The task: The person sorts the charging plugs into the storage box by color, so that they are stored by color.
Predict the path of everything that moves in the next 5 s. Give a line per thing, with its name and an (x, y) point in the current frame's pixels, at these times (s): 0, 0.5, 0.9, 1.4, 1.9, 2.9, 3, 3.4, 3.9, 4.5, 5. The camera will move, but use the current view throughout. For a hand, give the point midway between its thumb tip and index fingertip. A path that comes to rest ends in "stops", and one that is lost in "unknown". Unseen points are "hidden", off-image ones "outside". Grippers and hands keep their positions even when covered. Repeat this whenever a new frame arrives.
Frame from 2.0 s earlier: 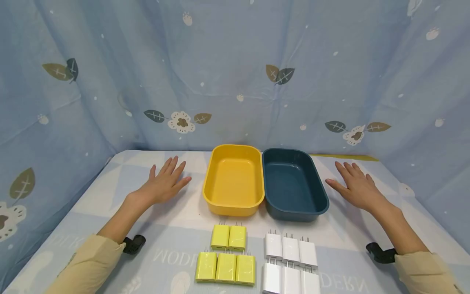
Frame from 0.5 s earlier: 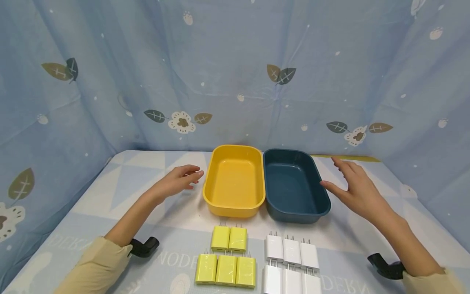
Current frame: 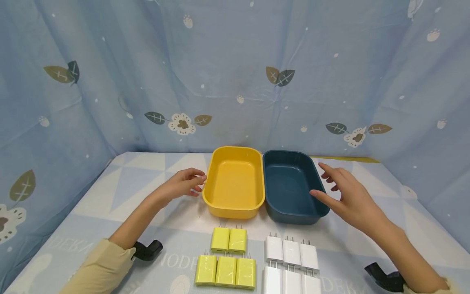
yellow charging plug: (246, 273) (246, 273) (246, 273) (246, 273) (246, 273) (246, 273) (246, 273) (245, 273) (246, 274) (249, 274) (247, 257)
right hand: (314, 180) (298, 194) (281, 209) (263, 228) (251, 248) (244, 274) (243, 275) (242, 277) (243, 277) (247, 276) (245, 260)

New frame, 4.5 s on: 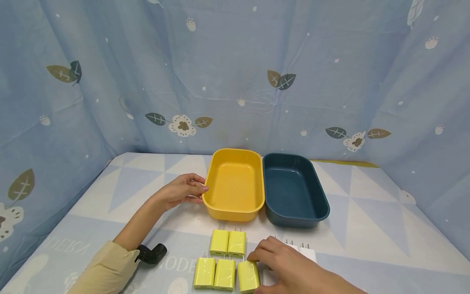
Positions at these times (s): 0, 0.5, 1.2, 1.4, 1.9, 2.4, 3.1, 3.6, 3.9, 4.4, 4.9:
yellow charging plug: (248, 276) (247, 260) (242, 218) (240, 212) (232, 196) (226, 191) (219, 195) (217, 196) (217, 201) stops
right hand: (247, 278) (245, 262) (244, 222) (242, 214) (234, 198) (228, 193) (219, 195) (217, 198) (215, 198) (216, 196) (222, 199)

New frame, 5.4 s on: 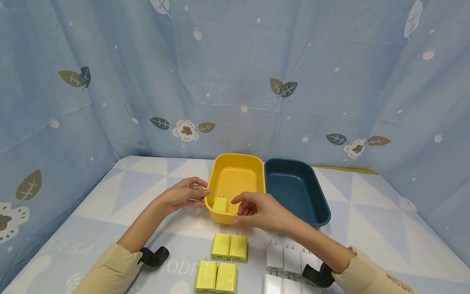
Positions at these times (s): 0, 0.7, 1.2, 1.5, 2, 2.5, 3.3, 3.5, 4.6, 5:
yellow charging plug: (238, 247) (238, 247) (238, 247) (238, 247) (238, 247) (240, 245) (244, 226) (244, 220) (239, 200) (235, 199)
right hand: (230, 215) (234, 243) (237, 250) (238, 250) (237, 250) (239, 247) (244, 228) (244, 222) (239, 200) (235, 200)

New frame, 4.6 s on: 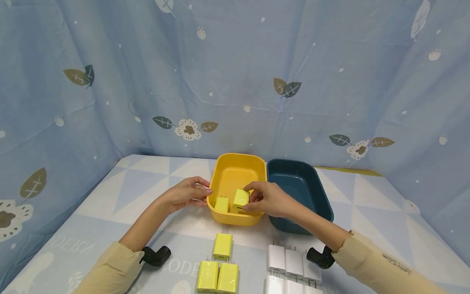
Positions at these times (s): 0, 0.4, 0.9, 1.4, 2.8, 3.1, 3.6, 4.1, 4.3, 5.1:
yellow charging plug: (241, 200) (237, 199) (235, 203) (235, 205) (236, 208) stops
right hand: (241, 200) (238, 200) (235, 204) (234, 205) (234, 214) (230, 232) (229, 256) (228, 276) (227, 279) (228, 284)

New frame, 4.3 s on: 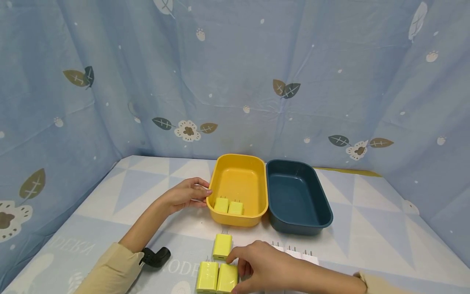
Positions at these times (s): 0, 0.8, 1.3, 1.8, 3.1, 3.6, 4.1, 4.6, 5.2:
yellow charging plug: (228, 278) (229, 280) (231, 279) (236, 277) (254, 207) (254, 203) (252, 205) (251, 209) (254, 208)
right hand: (227, 280) (228, 285) (229, 283) (234, 280) (255, 208) (254, 202) (252, 204) (253, 206) (250, 209)

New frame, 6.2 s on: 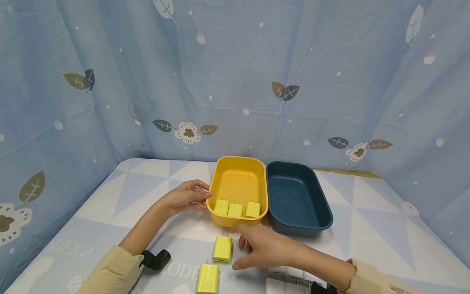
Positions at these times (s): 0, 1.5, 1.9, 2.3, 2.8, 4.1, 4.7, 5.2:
yellow charging plug: (222, 249) (223, 248) (227, 249) (232, 246) (236, 243) (239, 205) (233, 190) (230, 185)
right hand: (228, 251) (223, 252) (226, 251) (231, 248) (235, 246) (239, 205) (232, 190) (230, 186)

